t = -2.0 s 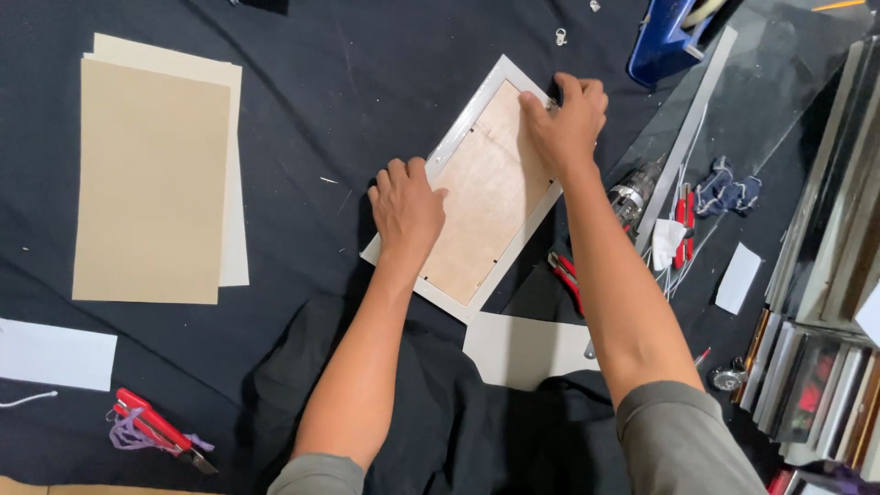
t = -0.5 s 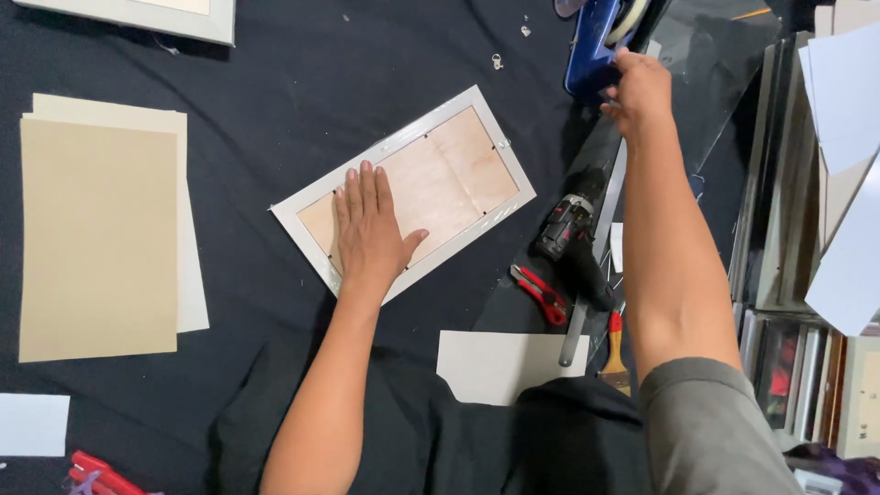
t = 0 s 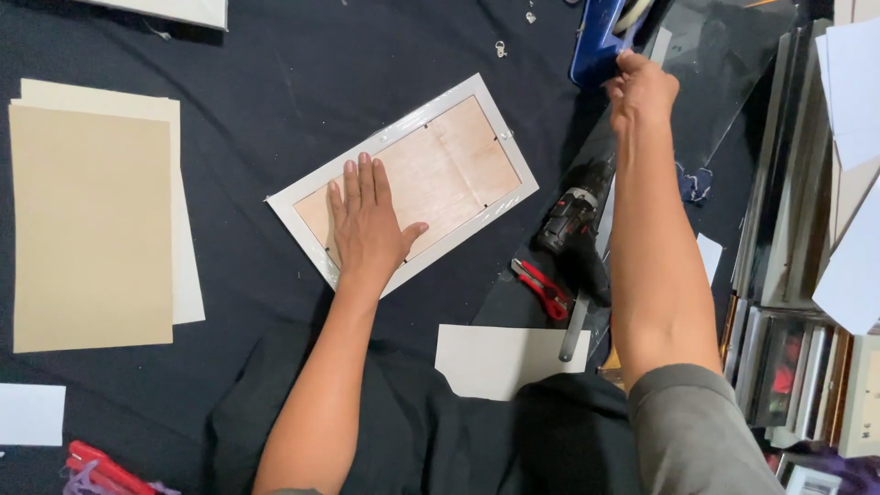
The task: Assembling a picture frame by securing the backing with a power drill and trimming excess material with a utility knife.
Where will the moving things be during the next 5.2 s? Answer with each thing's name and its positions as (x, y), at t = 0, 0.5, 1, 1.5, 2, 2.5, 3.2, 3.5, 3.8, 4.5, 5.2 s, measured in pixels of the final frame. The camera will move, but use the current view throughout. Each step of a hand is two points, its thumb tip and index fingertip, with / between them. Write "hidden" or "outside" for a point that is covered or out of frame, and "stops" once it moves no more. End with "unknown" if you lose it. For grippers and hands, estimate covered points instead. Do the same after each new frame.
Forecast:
white picture frame: (404, 186) (404, 186) (404, 186) (404, 186) (404, 186) (404, 186) (404, 186) (404, 186) (404, 186) (391, 173) (394, 172)
left hand: (423, 225)/(373, 164) (424, 222)/(378, 159) (426, 223)/(383, 155) (424, 220)/(385, 158) (424, 216)/(383, 154) (413, 185)/(376, 144) (417, 188)/(379, 147) (399, 184)/(384, 153) (263, 225)/(217, 215) (273, 220)/(238, 204) (266, 216)/(240, 198)
right hand: (630, 55)/(625, 57) (636, 78)/(632, 84) (421, 136)/(414, 122) (400, 130)/(415, 119) (417, 150)/(426, 141) (642, 37)/(632, 44) (637, 49)/(633, 56) (628, 36)/(627, 48) (574, 65)/(573, 77) (291, 254)/(257, 224) (302, 242)/(296, 206)

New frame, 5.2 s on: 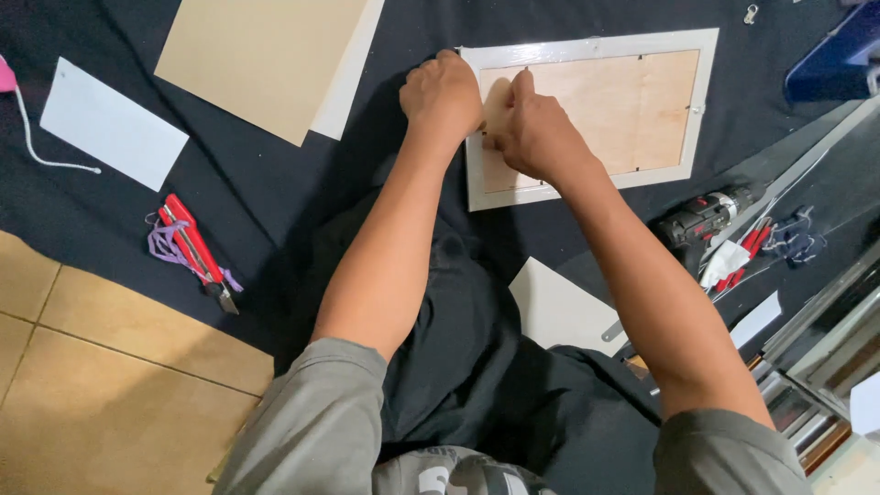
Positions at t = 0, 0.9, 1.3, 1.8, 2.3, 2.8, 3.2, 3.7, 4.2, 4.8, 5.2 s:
white picture frame: (588, 117) (598, 99) stops
left hand: (462, 105)/(447, 76) (581, 126)/(583, 79) (563, 173)/(579, 93) (565, 156)/(587, 80) (573, 161)/(585, 66) (555, 145)/(573, 62) (564, 142)/(571, 66) (549, 145)/(572, 71) (579, 161)/(578, 76) (592, 142)/(581, 92) (588, 143)/(580, 93)
right hand: (497, 143)/(515, 105) (854, 80)/(847, 81) outside/(863, 64) (865, 81)/(863, 73) (850, 90)/(841, 101) (613, 163)/(584, 122) (602, 168)/(577, 136) (589, 156)/(579, 127) (702, 118)/(697, 88) outside outside

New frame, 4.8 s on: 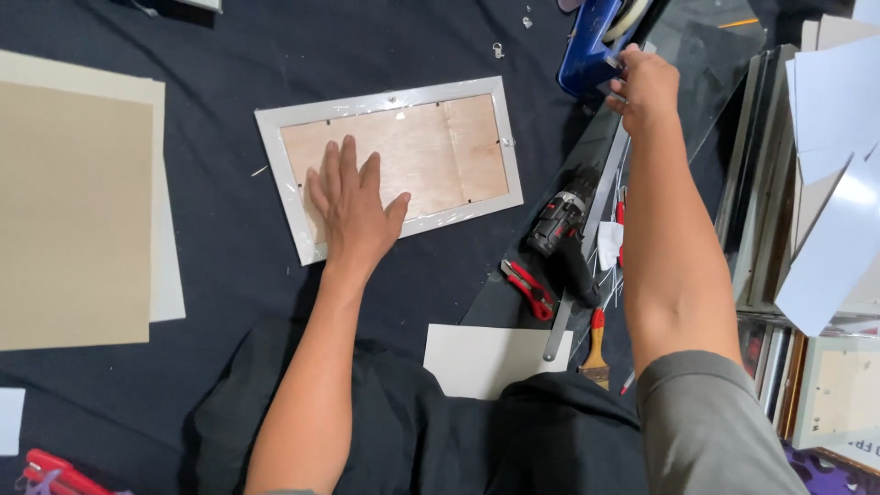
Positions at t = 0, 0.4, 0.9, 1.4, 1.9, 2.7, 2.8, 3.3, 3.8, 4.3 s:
white picture frame: (392, 165) (392, 165) (392, 165) (392, 165) (392, 165) (392, 165) (392, 165) (392, 165) (408, 168) (424, 163)
left hand: (404, 199)/(374, 161) (403, 200)/(375, 161) (398, 202)/(373, 160) (402, 205)/(375, 159) (385, 187)/(336, 146) (378, 187)/(299, 157) (376, 185)/(299, 155) (373, 183)/(295, 152) (356, 169)/(282, 156) (332, 149)/(320, 157)
right hand: (632, 48)/(621, 56) (627, 45)/(615, 55) (606, 79)/(601, 78) (615, 86)/(610, 92) (519, 155)/(538, 151) (509, 154)/(502, 156) (506, 155)/(498, 156) (501, 156)/(493, 168) (516, 164)/(533, 169) (528, 160)/(540, 165)

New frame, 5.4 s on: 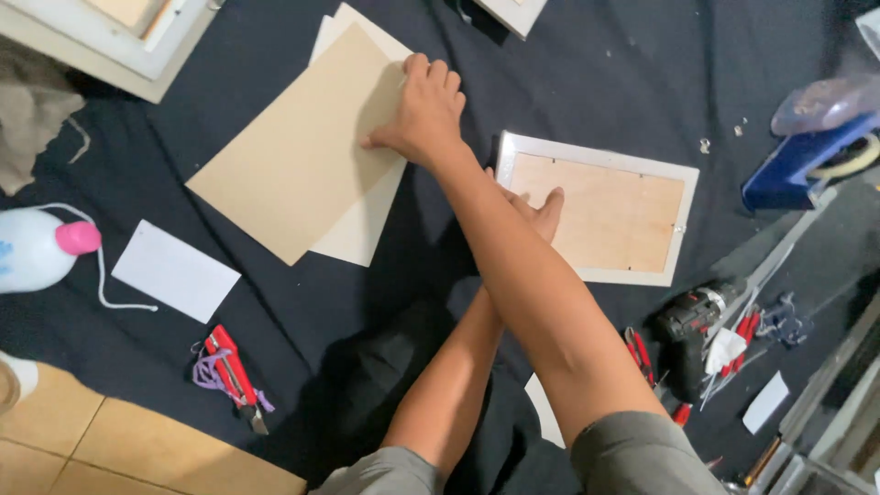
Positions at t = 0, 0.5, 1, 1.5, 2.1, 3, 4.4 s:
white picture frame: (594, 213) (589, 278) (613, 242) (623, 240) (623, 243) (655, 252) (704, 337)
tulip print sheet with beige back: (305, 148) (632, 197) (556, 380) (564, 301) hidden hidden hidden
left hand: (512, 208)/(482, 194) (537, 195)/(520, 191) (533, 192)/(520, 196) (534, 185)/(522, 189) (543, 201)/(527, 206) (573, 231)/(516, 173) (647, 264)/(622, 270)
right hand: (367, 141)/(406, 66) (700, 238)/(707, 222) (593, 370)/(597, 367) (612, 306)/(604, 295) (634, 266)/(631, 255) (667, 262)/(662, 257) (589, 325)/(586, 339)

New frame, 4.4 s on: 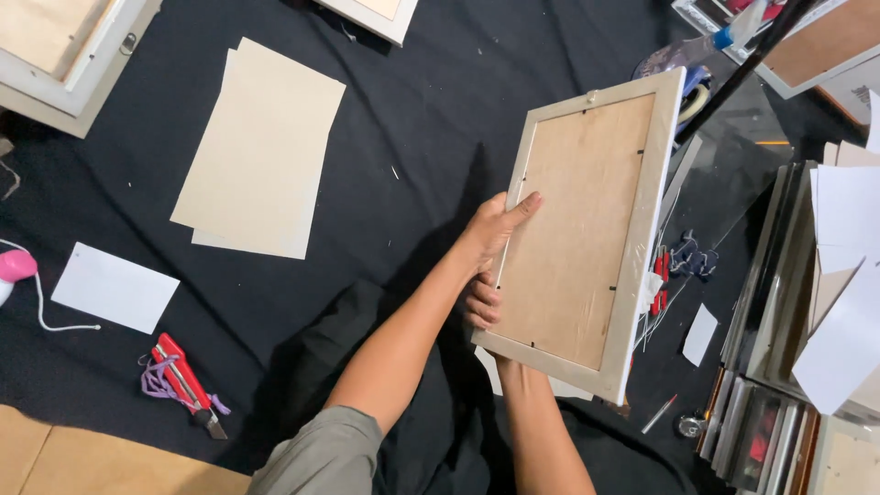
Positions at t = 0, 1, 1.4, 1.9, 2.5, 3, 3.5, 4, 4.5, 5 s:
white picture frame: (577, 234) (498, 104) (464, 93) outside outside outside outside outside stops
tulip print sheet with beige back: hidden (489, 119) (454, 89) outside outside outside outside outside outside hidden
red utility knife with black knob: (661, 278) (661, 278) (661, 278) (661, 278) (661, 278) (661, 278) (661, 278) (661, 278) (661, 278) (631, 274)
left hand: (538, 193)/(526, 206) (450, 156)/(424, 177) (413, 137)/(397, 165) (323, 96)/(338, 102) (361, 116)/(370, 118) (367, 123)/(368, 125) (367, 118)/(365, 120) (449, 191)/(434, 170) (467, 279)/(473, 240) (471, 266)/(477, 231)
right hand: (503, 261)/(496, 271) (505, 171)/(525, 195) (501, 158)/(511, 170) outside/(417, 8) outside outside outside (448, 182)/(450, 172) (523, 319)/(524, 305) (611, 294)/(610, 288)

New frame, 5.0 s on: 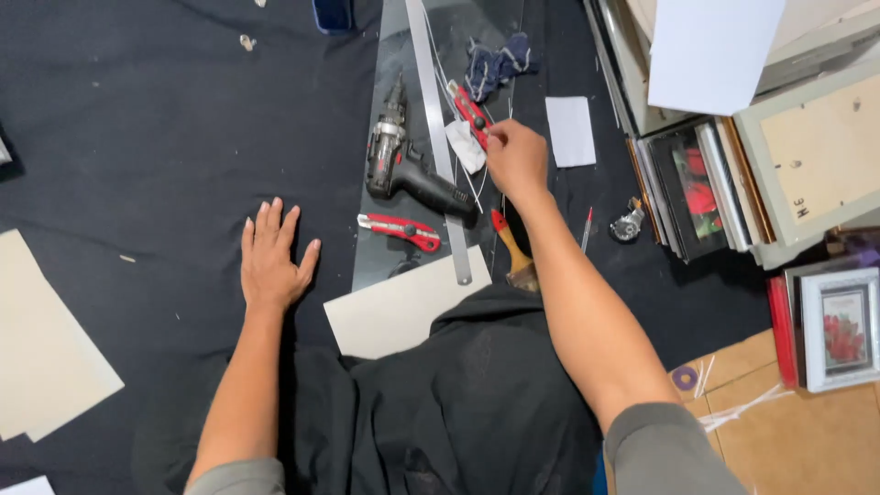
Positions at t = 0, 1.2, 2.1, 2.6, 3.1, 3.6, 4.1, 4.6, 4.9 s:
black cordless drill: (396, 162) (403, 152) (371, 148) stops
red utility knife with black knob: (470, 113) (537, 128) (543, 135) stops
crumpled white paper scrap: (465, 146) (465, 146) (428, 134) (438, 177) (447, 217) (449, 221) (462, 212) (461, 216) (458, 224)
bunch of thin white strips: (477, 179) (477, 179) (502, 148) (466, 153) (488, 143) (492, 152) (507, 132) (469, 97) (480, 115)
left hand: (318, 240)/(295, 207) (448, 207)/(438, 160) (423, 141)/(419, 134) (410, 168)/(402, 161) (439, 146)/(437, 114) (436, 153)/(432, 155) (468, 139)/(470, 140) (446, 119)/(456, 119) (447, 140)/(456, 142)
right hand: (490, 142)/(488, 135) (501, 164)/(519, 155) (509, 154)/(503, 157) (471, 183)/(472, 167) (485, 159)/(502, 139) (508, 163)/(513, 162) (492, 140)/(491, 143) (489, 163)/(524, 151) (487, 163)/(506, 158)

